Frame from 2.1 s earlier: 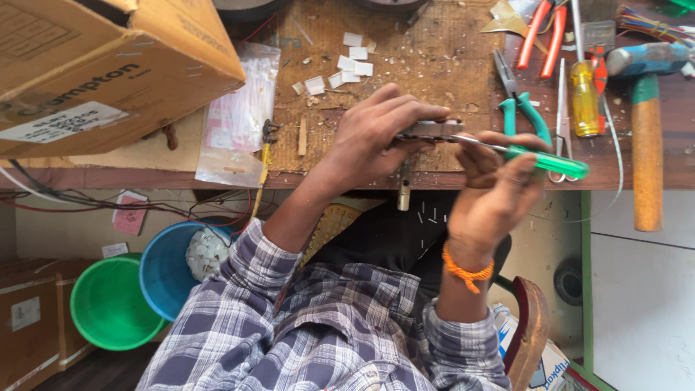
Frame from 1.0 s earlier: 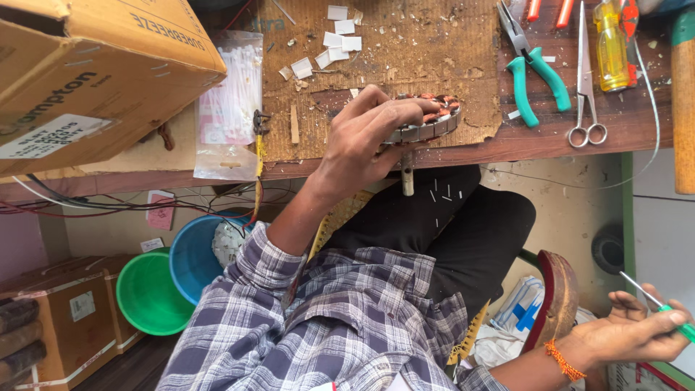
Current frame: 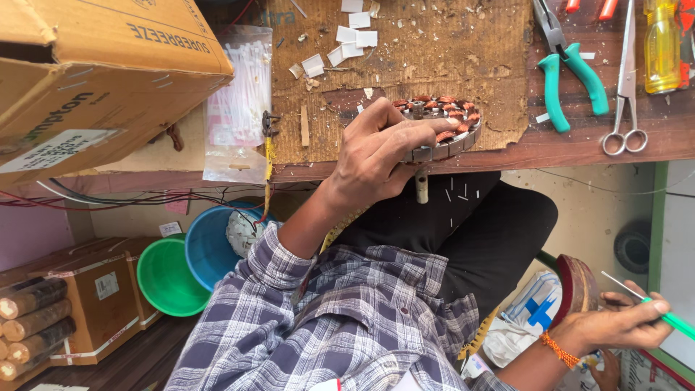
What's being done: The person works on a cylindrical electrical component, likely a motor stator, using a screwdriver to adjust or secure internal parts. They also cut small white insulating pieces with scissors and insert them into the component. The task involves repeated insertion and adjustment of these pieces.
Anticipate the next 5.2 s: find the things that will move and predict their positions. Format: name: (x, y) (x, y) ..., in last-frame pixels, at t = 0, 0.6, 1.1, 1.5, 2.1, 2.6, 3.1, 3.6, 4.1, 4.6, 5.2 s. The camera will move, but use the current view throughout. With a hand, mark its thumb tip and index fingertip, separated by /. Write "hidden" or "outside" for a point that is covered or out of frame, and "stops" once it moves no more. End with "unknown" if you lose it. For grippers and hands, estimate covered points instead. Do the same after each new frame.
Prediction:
motor stator with copper windings and shaft: (437, 128) (437, 135) (456, 69) (447, 83) (450, 82) (452, 74) (447, 78) (453, 80) (453, 83) (457, 81) (462, 78)
green-handled screwdriver: (654, 305) (662, 312) (660, 307) (653, 288) (629, 284) (505, 214) (452, 120) (440, 124) (441, 127) (448, 115) (531, 72)
left hand: (441, 157)/(437, 134) (440, 163)/(456, 144) (461, 93)/(472, 55) (445, 123)/(454, 70) (439, 118)/(457, 63) (441, 108)/(461, 47) (437, 107)/(455, 51) (429, 113)/(458, 56) (426, 116)/(462, 57) (433, 114)/(466, 56) (459, 111)/outside
right hand: (685, 303)/(663, 289) (691, 307)/(670, 292) (688, 303)/(666, 286) (631, 277)/(671, 275) (650, 287)/(665, 270) (529, 192)/(532, 188) (453, 134)/(455, 116) (441, 134)/(437, 109) (443, 136)/(438, 112) (449, 123)/(443, 113) (539, 47)/(539, 29)

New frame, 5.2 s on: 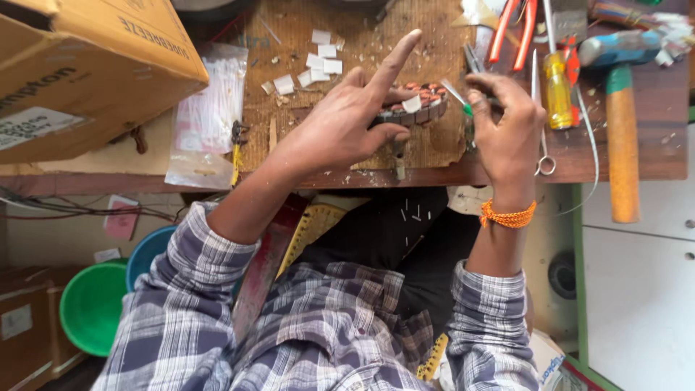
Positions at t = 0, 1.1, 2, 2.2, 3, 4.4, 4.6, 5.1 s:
motor stator with copper windings and shaft: (413, 108) (414, 115) (412, 111) (410, 118) (418, 118) (428, 117) (429, 117) (425, 138)
green-handled screwdriver: (467, 108) (442, 97) stops
small white insulating piece: (412, 104) (546, 154) (431, 137) (427, 148) (437, 125) (437, 126) (439, 127) (434, 150)
left hand: (411, 137)/(411, 28) (407, 125)/(412, 57) (408, 128)/(426, 92) (408, 133)/(430, 98) (423, 135)/(444, 99) (431, 135)/(432, 102) (434, 137)/(437, 101) (429, 159)/(454, 92)
right hand: (472, 88)/(471, 75) (547, 158)/(554, 152) (433, 138)/(443, 134) (434, 143)/(446, 140) (442, 126)/(448, 120) (448, 135)/(445, 125) (448, 134)/(447, 125) (440, 152)/(462, 123)

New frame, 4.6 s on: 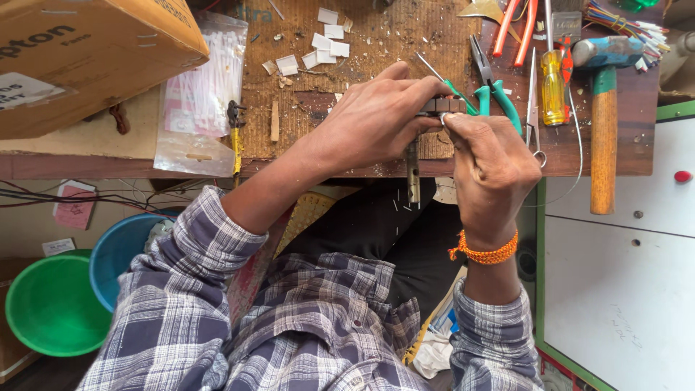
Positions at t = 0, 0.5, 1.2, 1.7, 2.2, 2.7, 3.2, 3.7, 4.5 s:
motor stator with copper windings and shaft: (432, 108) (429, 128) (422, 110) (422, 111) (425, 111) (413, 128) (406, 143) (414, 145) hidden
small white insulating piece: (444, 118) (438, 141) (428, 119) (429, 118) (431, 121) (422, 136) (414, 159) (425, 139) hidden
left hand: (436, 127)/(440, 91) (431, 150)/(461, 83) (424, 53)/(427, 75) (421, 51)/(423, 76) (424, 54)/(427, 73) (419, 148)/(412, 102) (416, 159)/(400, 125) (412, 165)/(412, 126) unknown
right hand: (452, 126)/(455, 117) (446, 143)/(467, 115) (422, 164)/(434, 137) (466, 117)/(462, 98) (424, 129)/(441, 97) (420, 140)/(434, 106) (415, 153)/(430, 127) (426, 152)/(444, 128) (462, 229)/(456, 218)

